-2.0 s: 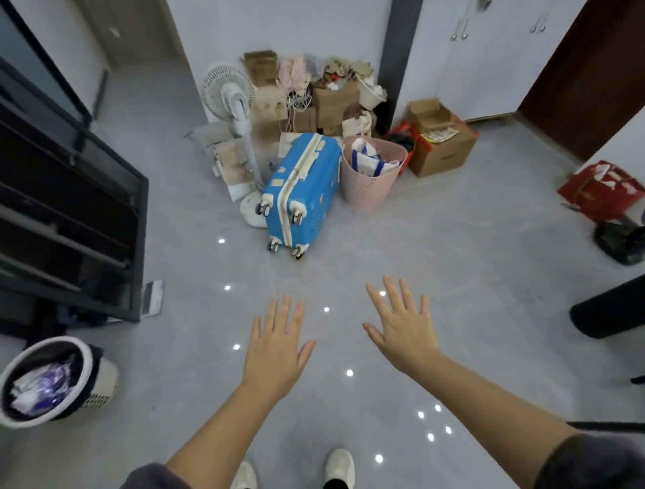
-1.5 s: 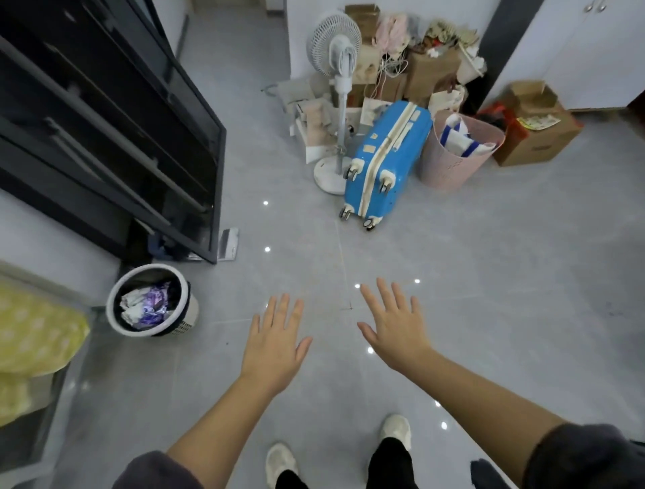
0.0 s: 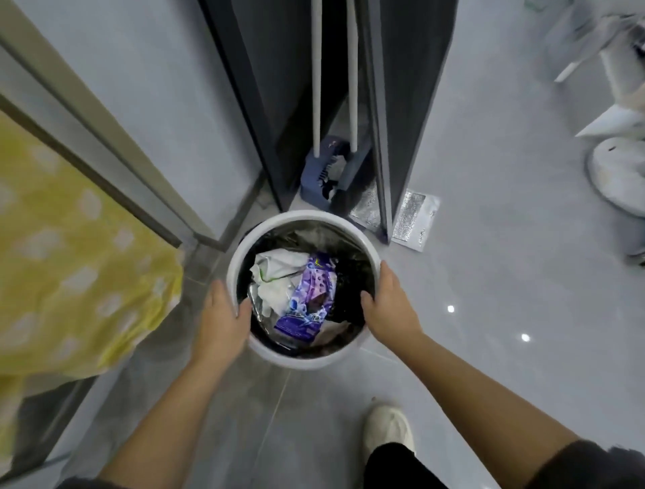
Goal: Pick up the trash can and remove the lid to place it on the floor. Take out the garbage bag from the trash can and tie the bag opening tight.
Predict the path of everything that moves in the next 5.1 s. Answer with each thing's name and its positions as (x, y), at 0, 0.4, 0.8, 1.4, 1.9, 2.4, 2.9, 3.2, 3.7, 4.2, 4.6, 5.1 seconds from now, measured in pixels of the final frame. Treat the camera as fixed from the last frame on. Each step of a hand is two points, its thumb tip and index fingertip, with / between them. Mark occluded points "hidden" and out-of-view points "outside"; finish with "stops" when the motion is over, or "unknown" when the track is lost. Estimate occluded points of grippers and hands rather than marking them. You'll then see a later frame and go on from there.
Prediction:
white plastic trash can ring lid: (303, 289) (302, 286) (312, 277) (472, 348) (436, 350) (437, 341) (434, 346) stops
left hand: (247, 302)/(225, 284) (236, 288)/(234, 265) (236, 270)/(241, 245) (428, 320)/(422, 304) (384, 337)/(387, 333) (393, 338)/(400, 330) (365, 363)/(363, 350) (328, 365)/(335, 355) (294, 368)/(297, 378) (275, 350)/(272, 351) (247, 318)/(254, 321) (228, 327)/(231, 316)
right hand: (364, 291)/(380, 263) (382, 278)/(381, 259) (396, 277)/(399, 249) (516, 362)/(531, 362) (486, 363)/(493, 357) (480, 358)/(483, 359) (392, 326)/(391, 317) (364, 330)/(357, 329) (365, 344)/(360, 345) (366, 323)/(362, 311) (373, 303)/(369, 306) (392, 298)/(381, 296)

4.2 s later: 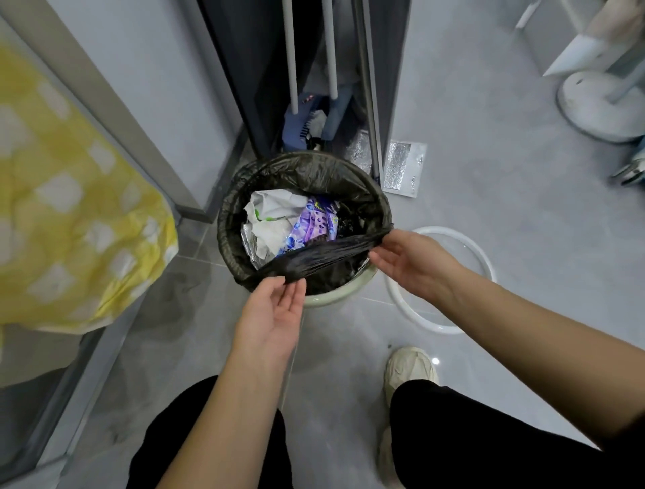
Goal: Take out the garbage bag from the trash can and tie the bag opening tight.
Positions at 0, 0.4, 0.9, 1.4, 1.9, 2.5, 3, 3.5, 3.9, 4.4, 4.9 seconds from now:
black garbage bag with trash: (305, 224) (302, 223) (306, 222) (309, 238) (306, 236) (312, 234) (320, 231) (311, 253) (307, 260) (304, 256) (313, 232)
left hand: (288, 279)/(286, 276) (251, 253)/(260, 253) (231, 268)/(233, 255) (203, 234)/(205, 225) (183, 176)/(193, 196) (252, 221)/(219, 220) (252, 211)/(257, 205) (297, 187)/(300, 187) (299, 181)/(304, 181) (266, 200)/(247, 194) (241, 231)/(229, 243)
right hand: (379, 242)/(373, 231) (384, 220)/(380, 222) (401, 218)/(389, 216) (420, 203)/(414, 191) (400, 166)/(397, 169) (381, 192)/(397, 205) (410, 187)/(379, 180) (290, 219)/(284, 195) (258, 222)/(261, 222) (269, 206)/(287, 233) (310, 126)/(325, 150)

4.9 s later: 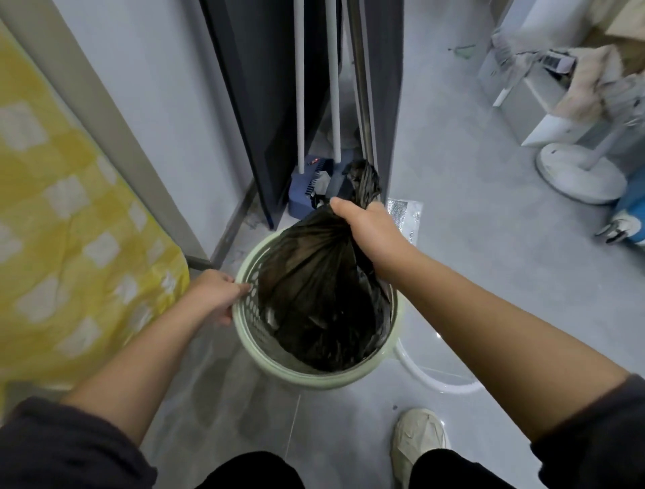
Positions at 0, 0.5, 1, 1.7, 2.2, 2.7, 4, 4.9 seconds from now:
white plastic trash can ring lid: (448, 341) (448, 341) (448, 341) (440, 331) (475, 298) (399, 247) (289, 287) (289, 287)
black garbage bag with trash: (322, 287) (441, 262) (535, 337) (491, 338) (538, 339) (517, 353) (453, 349) (439, 332)
left hand: (249, 285)/(238, 297) (266, 253)/(249, 241) (445, 274)/(445, 275) (402, 329)/(390, 322) (447, 283)/(439, 278) (350, 240)/(340, 240) (334, 280)/(317, 243) (446, 339)/(438, 299)
right hand: (325, 194)/(336, 213) (528, 111)/(522, 133) (573, 260)/(581, 275) (522, 295)/(508, 306) (566, 268)/(570, 283) (561, 256)/(563, 264) (476, 274)/(498, 288) (462, 280)/(448, 290)

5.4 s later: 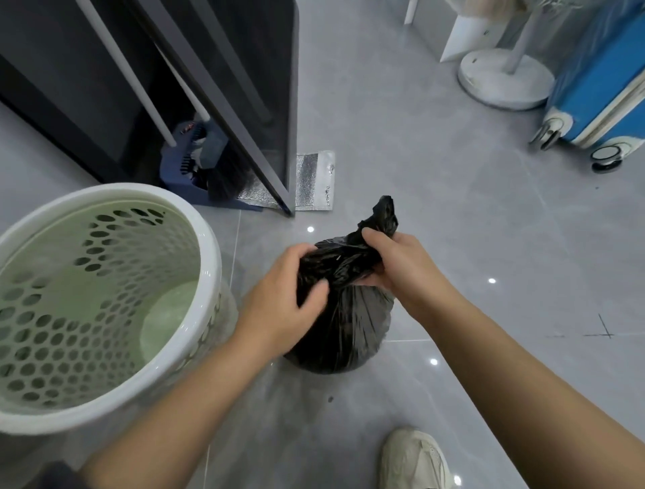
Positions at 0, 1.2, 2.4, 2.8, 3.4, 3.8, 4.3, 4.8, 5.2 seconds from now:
black garbage bag with trash: (340, 308) (349, 297) (341, 296) (344, 296) (326, 319) (297, 332) (338, 362) (357, 343) (355, 345)
left hand: (324, 282)/(319, 252) (346, 283)/(342, 222) (329, 244)/(336, 248) (337, 263)/(341, 254) (333, 262)/(345, 266) (333, 254)/(343, 253) (316, 255)/(330, 249) (290, 300)/(306, 294) (286, 294)/(311, 293)
right hand: (362, 233)/(349, 245) (388, 230)/(373, 237) (380, 260)/(367, 252) (401, 230)/(392, 219) (320, 275)/(320, 258) (302, 313)/(295, 288) (326, 300)/(337, 302) (327, 312)/(323, 297) (327, 314)/(319, 295)

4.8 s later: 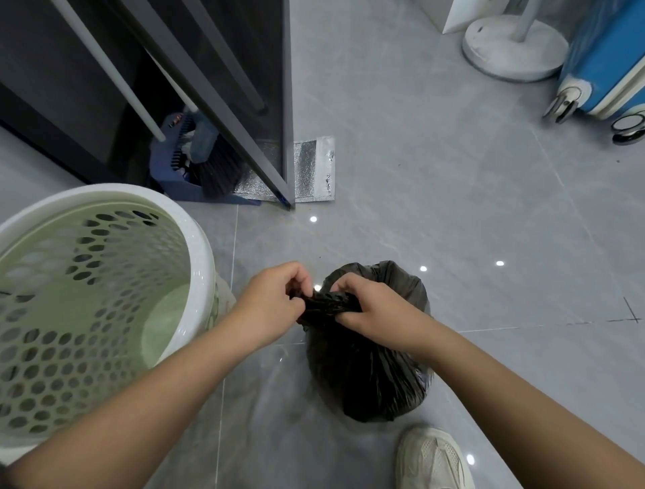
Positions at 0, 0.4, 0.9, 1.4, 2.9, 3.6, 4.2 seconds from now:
black garbage bag with trash: (369, 345) (366, 347) (367, 347) (369, 346) (362, 338) (352, 342) (360, 327)
left hand: (293, 302)/(310, 295) (289, 295)/(316, 293) (299, 274)/(312, 272) (311, 311)/(322, 294) (332, 275)/(316, 302) (317, 290)/(324, 269) (338, 296)/(318, 313)
right hand: (334, 312)/(329, 296) (335, 314)/(325, 294) (337, 318)/(332, 301) (338, 315)/(328, 298) (343, 285)/(362, 290) (332, 321)/(339, 322) (336, 310)/(348, 307)

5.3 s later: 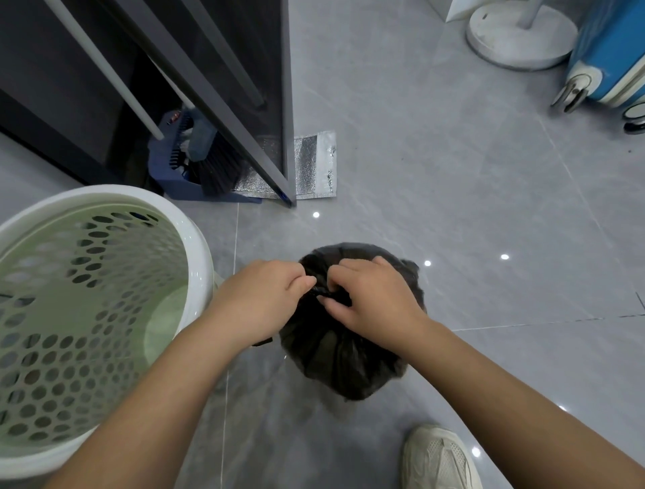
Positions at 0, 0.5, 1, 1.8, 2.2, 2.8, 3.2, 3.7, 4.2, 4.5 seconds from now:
black garbage bag with trash: (350, 323) (352, 336) (335, 330) (352, 343) (326, 332) (337, 329) (343, 344) (324, 313) (326, 318) (331, 324)
left hand: (314, 271)/(290, 297) (318, 276)/(295, 299) (325, 289)/(310, 309) (320, 286)/(300, 309) (318, 276)/(303, 301) (315, 271)/(301, 297) (314, 274)/(299, 295) (314, 276)/(303, 295) (317, 282)/(301, 309) (302, 285)/(297, 302)
right hand: (320, 301)/(335, 294) (311, 306)/(339, 299) (329, 310)/(352, 302) (320, 305)/(340, 301) (329, 294)/(353, 294) (324, 296)/(344, 294) (327, 301)/(339, 299) (332, 289)/(340, 289) (331, 286)/(326, 281) (327, 286)/(337, 290)

